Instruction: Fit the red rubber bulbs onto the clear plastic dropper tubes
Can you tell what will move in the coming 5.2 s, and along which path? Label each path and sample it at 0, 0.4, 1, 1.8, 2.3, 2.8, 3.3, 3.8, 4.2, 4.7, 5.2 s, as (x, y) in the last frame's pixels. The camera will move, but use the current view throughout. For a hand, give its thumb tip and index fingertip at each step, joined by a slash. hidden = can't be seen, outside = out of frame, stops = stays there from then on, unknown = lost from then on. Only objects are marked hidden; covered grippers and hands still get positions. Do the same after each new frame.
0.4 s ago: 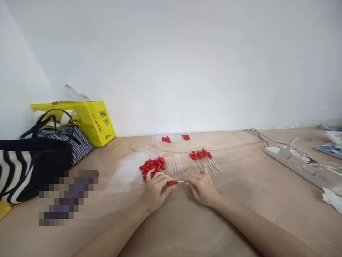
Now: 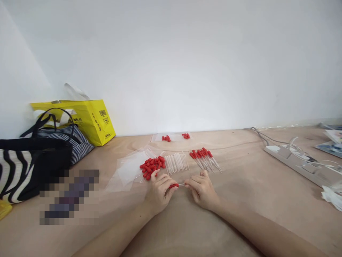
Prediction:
red rubber bulb: (174, 186) (174, 186) (173, 182) (209, 155) hidden hidden hidden hidden hidden hidden hidden
clear plastic dropper tube: hidden hidden hidden hidden hidden hidden hidden hidden (189, 158) (182, 182) (180, 183)
left hand: (177, 185)/(177, 188) (177, 186)/(178, 189) (173, 183)/(174, 176) (162, 177)/(163, 173) (159, 173)/(158, 167) (155, 168)/(154, 167) (170, 181)/(172, 179) (172, 187)/(171, 186) (170, 182)/(173, 182) (173, 184)/(174, 183) (174, 183)/(175, 185)
right hand: (189, 184)/(186, 187) (188, 185)/(184, 187) (190, 179)/(188, 180) (209, 162)/(208, 163) (205, 162)/(205, 163) (191, 159)/(192, 161) (192, 160)/(193, 161) (193, 160)/(194, 162) (192, 160)/(193, 162) (186, 183)/(181, 183) (185, 185)/(180, 186)

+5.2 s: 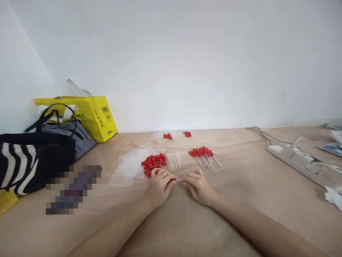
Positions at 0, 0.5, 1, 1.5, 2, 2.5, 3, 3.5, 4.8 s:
left hand: (174, 180)/(176, 182) (177, 184)/(176, 186) (176, 183)/(174, 183) (175, 185)/(175, 186) (172, 178)/(174, 176) (160, 170)/(159, 165) (160, 171)/(157, 170) (159, 171)/(155, 171) (157, 170)/(155, 174)
right hand: (186, 182)/(181, 183) (185, 183)/(180, 185) (184, 183)/(180, 182) (188, 182)/(185, 186) (186, 181)/(186, 183) (196, 161)/(196, 163) (194, 154)/(194, 155) (189, 149)/(191, 148) (192, 157)/(192, 161)

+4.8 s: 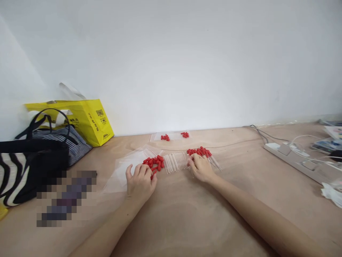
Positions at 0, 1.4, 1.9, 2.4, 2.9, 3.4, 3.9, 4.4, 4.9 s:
red rubber bulb: hidden (172, 181) (170, 184) (173, 187) (173, 185) (176, 187) (175, 187) (195, 155) (193, 151)
left hand: (155, 173)/(153, 178) (172, 182)/(174, 180) (173, 184)/(174, 185) (175, 188)/(176, 191) (175, 187)/(175, 187) (174, 188)/(175, 191) (174, 187)/(174, 191) (164, 176)/(162, 166) (157, 173)/(157, 168)
right hand: (190, 159)/(190, 162) (187, 183)/(183, 184) (186, 185)/(179, 186) (185, 186)/(179, 189) (185, 185)/(180, 186) (186, 186)/(181, 187) (186, 186)/(181, 187) (194, 163)/(192, 162) (194, 156)/(194, 158)

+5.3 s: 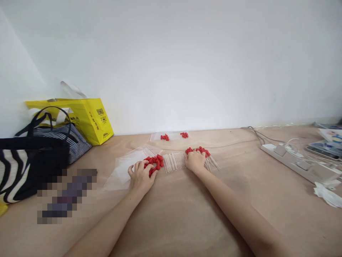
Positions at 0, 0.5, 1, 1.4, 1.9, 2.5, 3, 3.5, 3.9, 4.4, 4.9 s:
red rubber bulb: hidden (154, 169) (169, 180) (168, 178) (171, 176) (169, 182) (172, 184) (172, 185) (172, 185) (171, 181) (201, 150)
clear plastic dropper tube: hidden hidden (185, 180) (184, 177) (180, 176) (179, 181) (179, 184) (179, 184) (180, 185) (179, 180) hidden
left hand: (154, 170)/(153, 169) (157, 170)/(156, 171) (169, 183)/(172, 178) (169, 179)/(170, 180) (170, 178)/(173, 177) (172, 182)/(173, 184) (174, 185)/(175, 187) (175, 185)/(175, 188) (175, 186)/(176, 188) (172, 180)/(173, 180) (158, 173)/(152, 169)
right hand: (189, 157)/(189, 159) (190, 158)/(191, 158) (191, 181)/(192, 179) (189, 176)/(190, 178) (186, 178)/(183, 180) (186, 181)/(181, 183) (186, 183)/(181, 185) (185, 182)/(180, 186) (183, 183)/(181, 187) (185, 181)/(179, 181) (203, 158)/(202, 157)

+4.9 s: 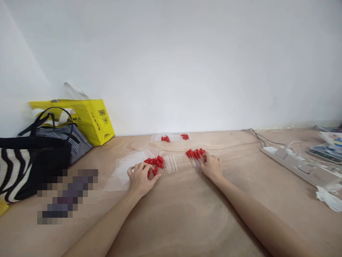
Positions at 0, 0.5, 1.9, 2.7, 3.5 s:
clear plastic dropper tube: hidden hidden (180, 177) (178, 184) (178, 184)
left hand: (158, 174)/(153, 170) (157, 173)/(157, 173) (170, 181)/(171, 180) (173, 186)/(173, 189) (173, 185)/(173, 188)
right hand: (204, 159)/(202, 158) (192, 158)/(192, 159) (188, 179)/(182, 179) (184, 184)/(180, 185) (183, 184)/(181, 187)

